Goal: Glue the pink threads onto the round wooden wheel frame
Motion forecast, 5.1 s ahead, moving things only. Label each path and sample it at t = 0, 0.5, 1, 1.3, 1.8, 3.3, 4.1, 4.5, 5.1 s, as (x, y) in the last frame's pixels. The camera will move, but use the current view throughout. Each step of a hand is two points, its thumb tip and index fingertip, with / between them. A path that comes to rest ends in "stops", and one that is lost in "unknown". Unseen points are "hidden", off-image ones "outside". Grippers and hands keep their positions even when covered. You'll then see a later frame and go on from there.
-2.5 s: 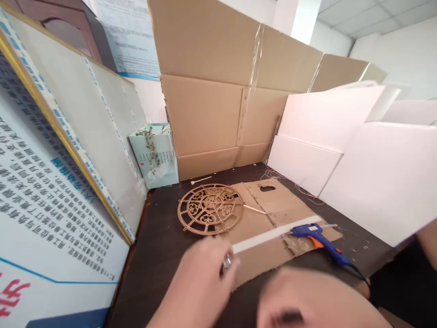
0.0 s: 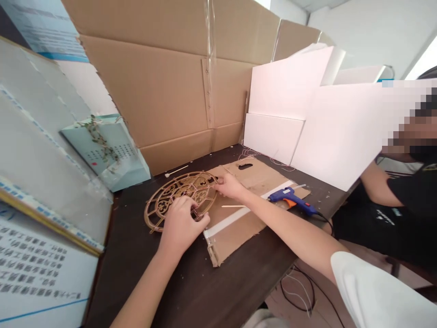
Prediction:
round wooden wheel frame: (184, 197) (205, 237) (202, 232) (201, 232) (200, 234) (211, 231) stops
left hand: (203, 212)/(199, 210) (223, 291)/(225, 278) unknown
right hand: (213, 185)/(213, 186) (250, 234)/(253, 229) (239, 259)/(235, 265) (238, 270)/(223, 275) (236, 276)/(221, 277) (230, 282)/(221, 279) (229, 289)/(219, 279) (254, 240)/(249, 242) (287, 208)/(301, 212)

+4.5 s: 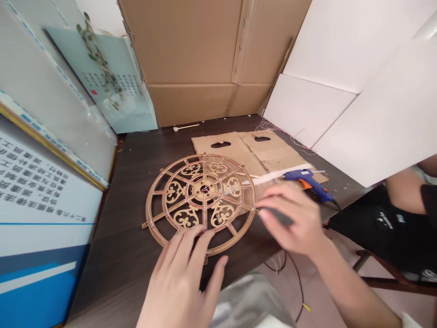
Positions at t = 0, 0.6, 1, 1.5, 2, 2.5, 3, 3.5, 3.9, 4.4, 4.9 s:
blue hot glue gun: (305, 178) (304, 177) (315, 171) (278, 203) (269, 206) (267, 206) (267, 207) (267, 208) (267, 209) (267, 209) (271, 213)
left hand: (215, 253)/(213, 234) (205, 251)/(207, 241) (211, 250)/(222, 242) (214, 251)/(225, 250) (215, 252)/(228, 249) (214, 252)/(227, 248) (214, 252)/(227, 248) (215, 253)/(227, 246) (213, 253)/(227, 248) (211, 255)/(228, 248) (208, 257)/(226, 250)
right hand: (267, 207)/(262, 208) (298, 187)/(309, 194) (304, 187)/(315, 183) (276, 217)/(285, 206) (273, 218)/(278, 206) (273, 218)/(276, 207) (273, 218)/(275, 206) (273, 218)/(275, 208) (273, 218)/(276, 208) (274, 218)/(276, 209) (273, 220)/(279, 215)

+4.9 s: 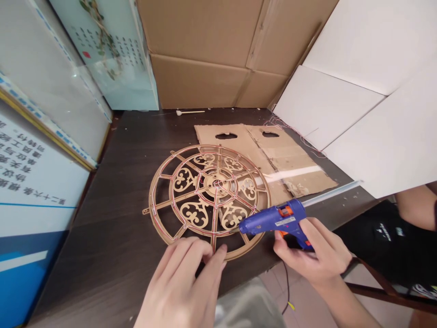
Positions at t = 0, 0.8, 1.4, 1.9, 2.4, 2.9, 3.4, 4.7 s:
blue hot glue gun: (283, 219) (307, 219) (336, 164) (322, 165) (332, 173) stops
small wooden stick: hidden hidden hidden hidden hidden (268, 157) (238, 192) (239, 201)
left hand: (205, 261)/(226, 255) (208, 260)/(227, 254) (213, 260)/(227, 257) (214, 259)/(225, 252) unknown
right hand: (282, 225)/(290, 221) (293, 224)/(306, 226) (326, 172)/(338, 173) (308, 172)/(317, 168) (259, 172)/(258, 174) (268, 166)/(267, 165) (227, 203)/(232, 201) (231, 218)/(235, 209)

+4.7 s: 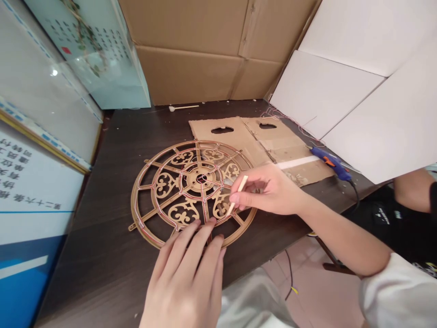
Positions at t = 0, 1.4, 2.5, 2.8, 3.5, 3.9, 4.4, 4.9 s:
left hand: (212, 251)/(221, 242) (211, 252)/(222, 242) (212, 246)/(218, 225) stops
right hand: (229, 213)/(233, 204) (229, 210)/(233, 202) (230, 213)/(234, 209) (228, 211)/(232, 203) (229, 215)/(232, 206) (227, 215)/(231, 204) (224, 212)/(229, 203) (222, 206)/(229, 201)

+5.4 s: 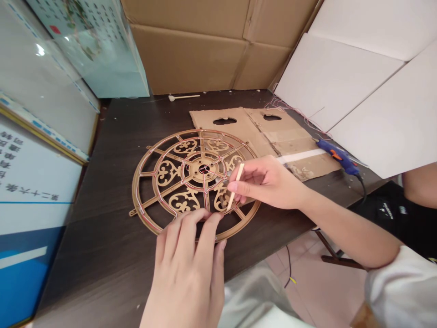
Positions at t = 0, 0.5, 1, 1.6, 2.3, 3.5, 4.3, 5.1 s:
left hand: (211, 242)/(219, 217) (212, 242)/(220, 218) (210, 241)/(218, 217) (211, 241)/(219, 220) (210, 233)/(218, 221) (212, 235)/(222, 218) stops
right hand: (226, 202)/(233, 194) (225, 203)/(232, 196) (226, 204)/(232, 196) (227, 210)/(232, 206) (226, 203)/(233, 203) (226, 205)/(231, 204) (224, 205)/(230, 201) (224, 204)/(229, 200)

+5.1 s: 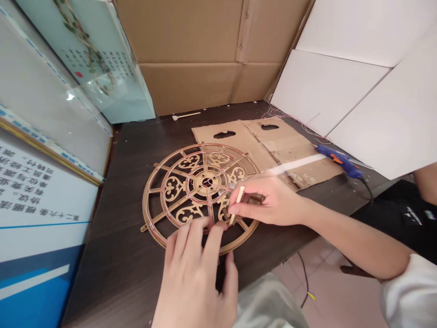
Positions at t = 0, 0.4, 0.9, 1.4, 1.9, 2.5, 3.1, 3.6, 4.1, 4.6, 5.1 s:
small wooden stick: (236, 205) (236, 205) (239, 213) (245, 207) (240, 203) (250, 209) (239, 204) (239, 204) (239, 207) (238, 205) (242, 214)
right hand: (226, 217)/(232, 213) (226, 218)/(232, 214) (230, 223)/(234, 225) (234, 218)/(238, 218) (230, 214)/(234, 212) (243, 215)/(244, 221) (229, 215)/(233, 211) (228, 217)/(234, 213) (229, 213)/(232, 216) (228, 213)/(230, 214) (231, 222)/(235, 226)

